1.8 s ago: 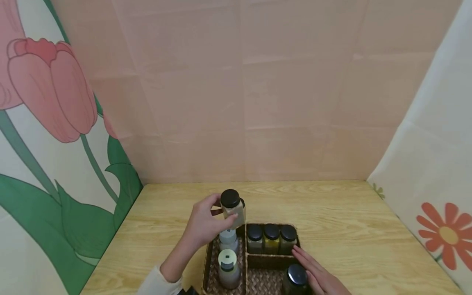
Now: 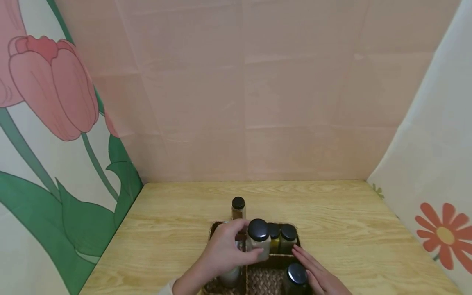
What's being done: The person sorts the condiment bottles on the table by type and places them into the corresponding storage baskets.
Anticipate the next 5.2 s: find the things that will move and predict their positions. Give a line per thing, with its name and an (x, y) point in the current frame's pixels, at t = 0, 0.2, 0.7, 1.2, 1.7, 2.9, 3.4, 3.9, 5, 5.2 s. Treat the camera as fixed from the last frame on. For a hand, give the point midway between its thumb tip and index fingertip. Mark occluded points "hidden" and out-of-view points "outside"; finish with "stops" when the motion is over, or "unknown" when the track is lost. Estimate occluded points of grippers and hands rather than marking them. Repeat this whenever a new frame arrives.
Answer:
black-lidded jar of pale seasoning: (258, 240) (262, 243) (270, 253) (275, 264) (276, 270) (277, 278) stops
left hand: (274, 239) (278, 243) (285, 253) (291, 263) (292, 270) (289, 279) (289, 279) (288, 282) stops

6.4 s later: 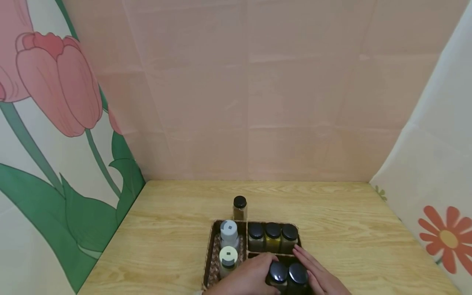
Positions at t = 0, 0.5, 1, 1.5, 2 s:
left hand: (291, 281) (293, 275) (289, 260) (275, 231) unknown

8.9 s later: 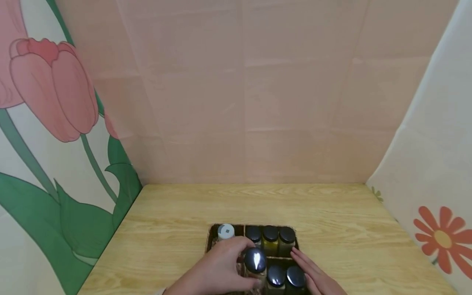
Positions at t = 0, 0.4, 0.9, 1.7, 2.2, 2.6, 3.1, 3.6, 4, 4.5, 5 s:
black-lidded jar of brown seasoning: (254, 267) (257, 275) (257, 275) (257, 276) (257, 277) (257, 278) (258, 280) (259, 281) (259, 282) (260, 283) hidden
left hand: (272, 267) (275, 275) (275, 276) (274, 279) (272, 280) (271, 282) stops

